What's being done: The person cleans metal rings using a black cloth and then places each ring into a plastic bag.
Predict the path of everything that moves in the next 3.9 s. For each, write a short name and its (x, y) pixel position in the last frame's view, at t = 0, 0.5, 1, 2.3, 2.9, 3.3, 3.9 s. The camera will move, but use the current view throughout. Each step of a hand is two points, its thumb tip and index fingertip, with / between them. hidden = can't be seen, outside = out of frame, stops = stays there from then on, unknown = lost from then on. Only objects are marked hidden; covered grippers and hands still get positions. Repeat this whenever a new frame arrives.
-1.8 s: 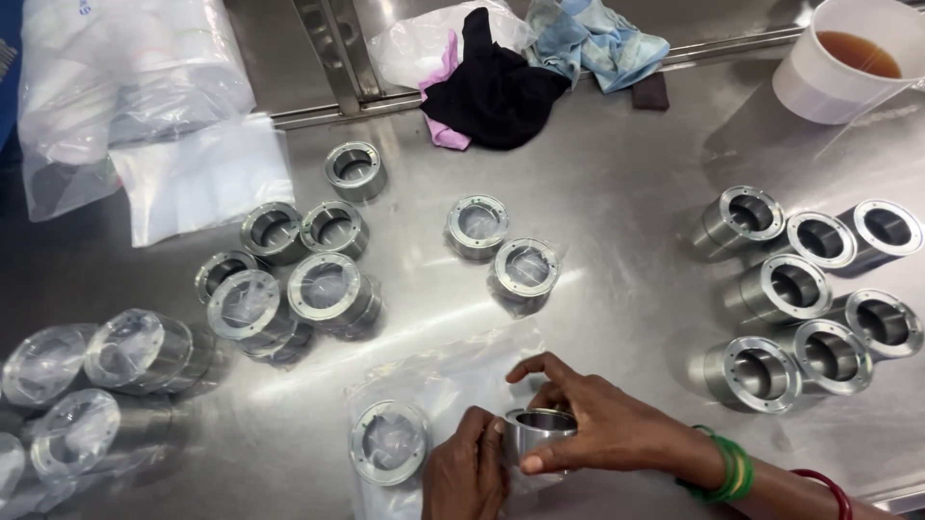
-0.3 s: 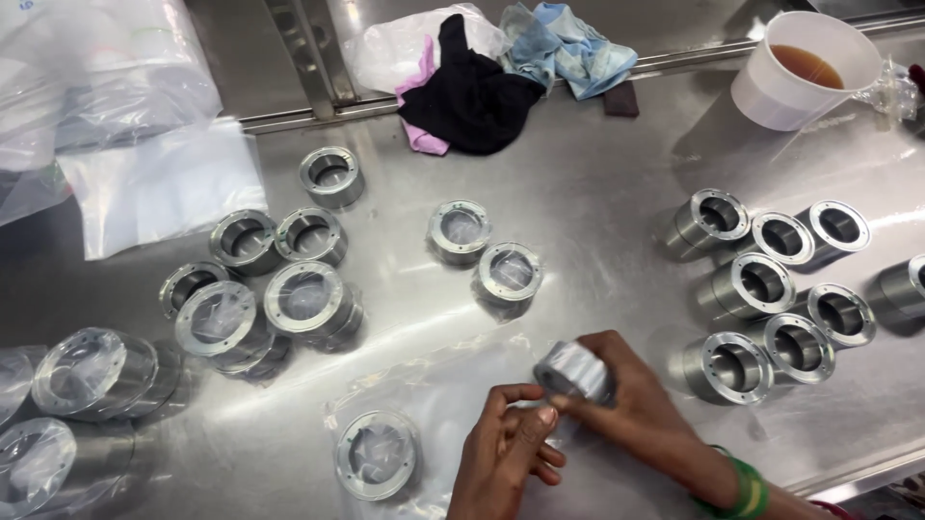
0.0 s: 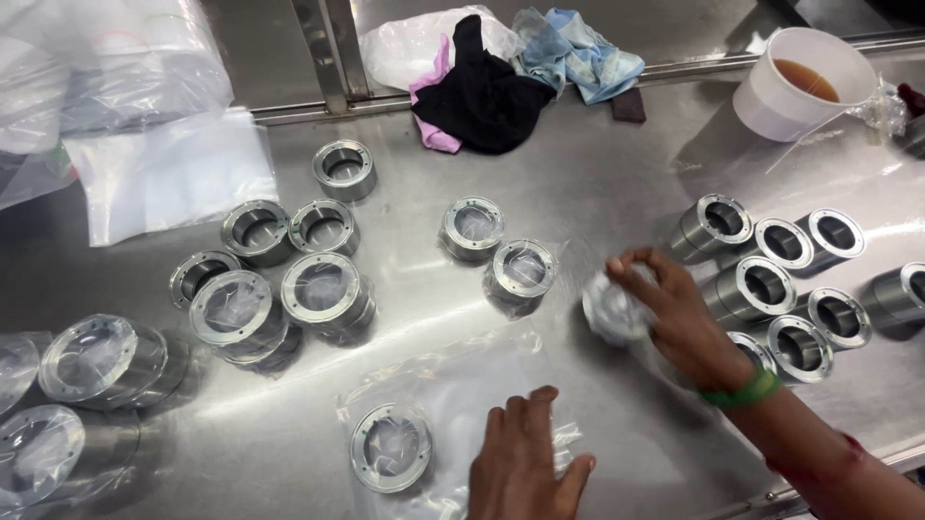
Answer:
metal ring: (619, 303) (575, 256) stops
metal ring: (746, 355) (690, 349) (583, 431) (616, 376) (610, 337) (581, 303) (581, 303)
metal ring: (753, 290) (753, 290) (753, 290) (753, 290) (753, 290) (717, 278) (529, 442)
clear plastic bag: (617, 305) (576, 256) stops
clear plastic bag: hidden (496, 413) (558, 456) (621, 378) (612, 336) (583, 302) (583, 302)
clear plastic bag: hidden hidden hidden hidden (469, 421) (482, 436) (517, 475)
left hand: (576, 460)/(543, 395) (506, 458)/(495, 458) (510, 431)/(509, 436) (607, 423)/(573, 400) (522, 477)/(505, 439) unknown
right hand: (605, 283)/(605, 255) (650, 363)/(653, 304) (565, 461)/(546, 370) (593, 462)/(591, 395) (587, 340)/(589, 314) (682, 304)/(719, 256) (520, 446)/(526, 392)

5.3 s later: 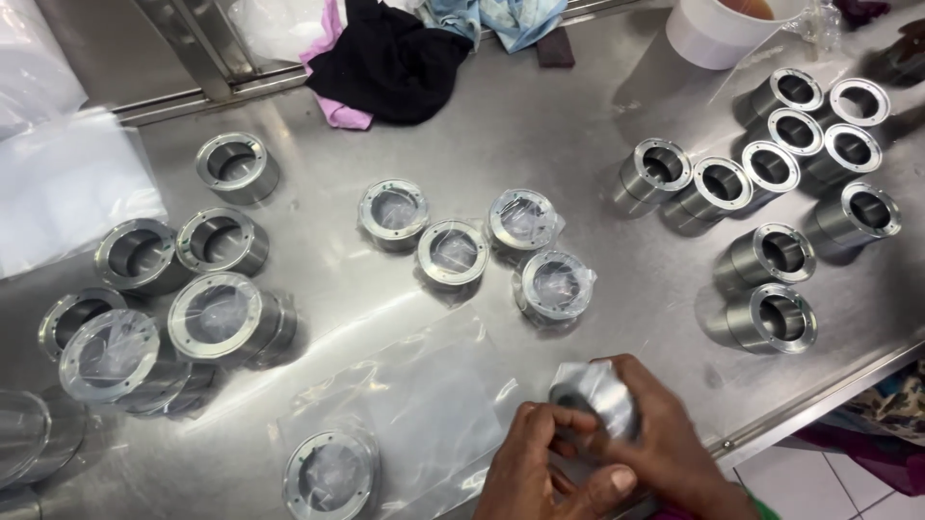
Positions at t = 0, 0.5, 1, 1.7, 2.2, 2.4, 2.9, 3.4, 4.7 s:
metal ring: (596, 400) (584, 234) (509, 239) stops
metal ring: (652, 173) (652, 173) (635, 207) (469, 464) (521, 465) (507, 425) (591, 406) (570, 211) (571, 244)
metal ring: (767, 319) (767, 319) (767, 319) (767, 319) (767, 319) (767, 319) (767, 319) (767, 319) (473, 465)
clear plastic bag: (593, 399) (582, 234) (512, 239) stops
clear plastic bag: hidden (430, 400) (429, 418) (468, 486) (537, 457) (542, 426) (587, 403) (570, 207) (573, 242)
clear plastic bag: hidden hidden hidden hidden hidden hidden (406, 407) (394, 400) (468, 455)
left hand: (621, 482)/(567, 438) (521, 464)/(500, 414) (478, 454)/(459, 439) (432, 459)/(436, 476) (552, 491)/(535, 455) (494, 464)/(473, 401) (608, 473)/(564, 427) (491, 420)/(476, 393) (487, 446)/(475, 458)
right hand: (586, 429)/(597, 376) (577, 218)/(575, 230) (602, 214)/(625, 162) (460, 447)/(470, 380) (520, 454)/(498, 413) (545, 439)/(533, 423) (578, 421)/(576, 373) (588, 203)/(593, 187) (510, 457)/(510, 384)

